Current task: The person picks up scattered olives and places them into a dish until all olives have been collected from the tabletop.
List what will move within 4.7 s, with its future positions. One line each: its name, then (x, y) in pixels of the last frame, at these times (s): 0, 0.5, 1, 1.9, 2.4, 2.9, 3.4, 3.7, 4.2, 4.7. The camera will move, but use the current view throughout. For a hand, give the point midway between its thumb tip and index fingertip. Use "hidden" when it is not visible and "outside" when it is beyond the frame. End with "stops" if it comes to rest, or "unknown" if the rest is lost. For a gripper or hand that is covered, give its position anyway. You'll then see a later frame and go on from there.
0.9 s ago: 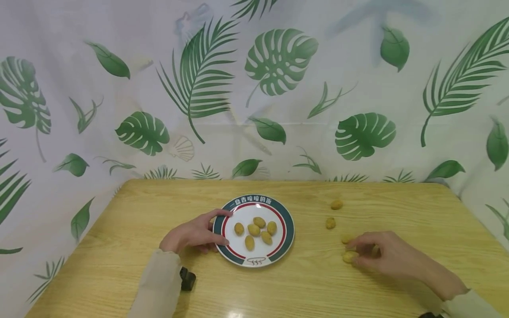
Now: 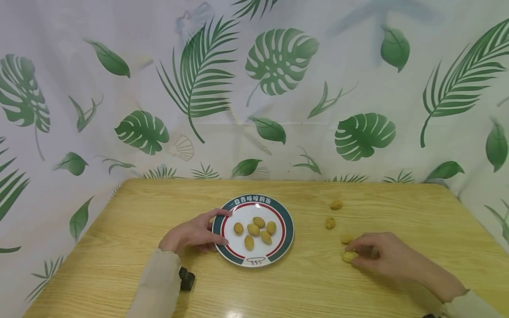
yellow-green olive: (350, 256) (349, 255) (342, 248) (319, 236) (305, 234) (291, 235) (277, 238) (271, 241) (264, 245) (262, 243)
right hand: (349, 249) (348, 247) (342, 241) (320, 232) (308, 229) (296, 230) (283, 232) (277, 236) (270, 240) (269, 238)

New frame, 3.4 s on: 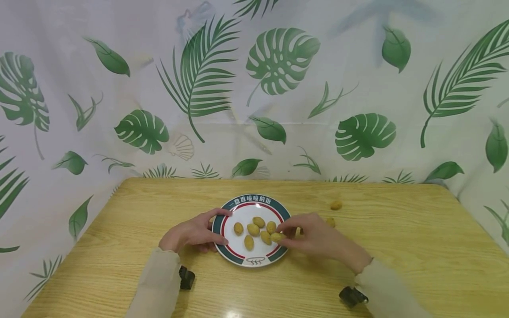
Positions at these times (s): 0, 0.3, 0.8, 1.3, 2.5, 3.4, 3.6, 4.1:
yellow-green olive: (278, 238) (271, 241) (264, 245) stops
right hand: (283, 232) (277, 236) (270, 240) (269, 238) (276, 234) (295, 229) (300, 228) (312, 226)

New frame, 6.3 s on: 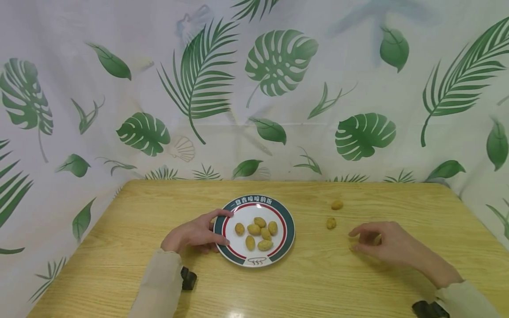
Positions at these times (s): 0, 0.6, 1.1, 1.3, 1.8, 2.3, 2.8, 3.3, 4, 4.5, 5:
yellow-green olive: (353, 246) (354, 246) (354, 244) (350, 241) (339, 233) (323, 224) (307, 218) (292, 216) (278, 214) (272, 214) (269, 216)
right hand: (350, 236) (351, 240) (352, 238) (349, 235) (339, 227) (325, 220) (311, 215) (297, 213) (283, 212) (277, 212) (274, 213)

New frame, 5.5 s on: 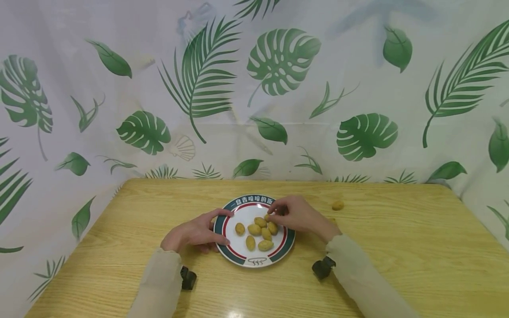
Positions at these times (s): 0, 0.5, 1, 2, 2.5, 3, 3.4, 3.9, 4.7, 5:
right hand: (275, 213) (279, 210) (288, 208) (317, 208) (327, 209) (333, 212) (332, 216) (328, 217) stops

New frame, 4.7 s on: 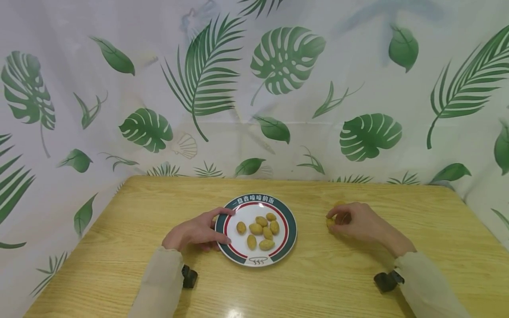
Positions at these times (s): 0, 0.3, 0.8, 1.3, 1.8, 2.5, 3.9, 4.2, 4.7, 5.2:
yellow-green olive: (330, 223) (329, 222) (322, 219) (310, 214) (296, 210) (277, 206) (264, 209) stops
right hand: (329, 219) (329, 219) (324, 216) (312, 211) (299, 207) (282, 204) (268, 207) (269, 207) (273, 203) (282, 201)

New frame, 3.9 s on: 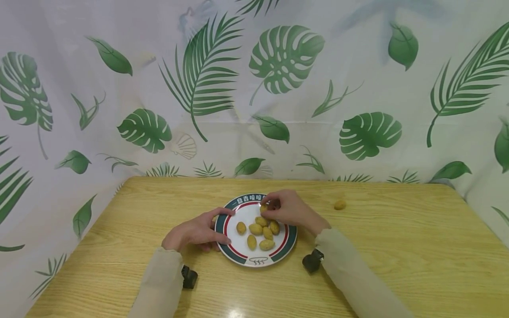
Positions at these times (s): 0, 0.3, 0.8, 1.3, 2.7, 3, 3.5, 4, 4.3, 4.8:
right hand: (268, 207) (269, 207) (273, 203) (282, 200) (314, 200) (320, 201) (333, 201) (338, 202) stops

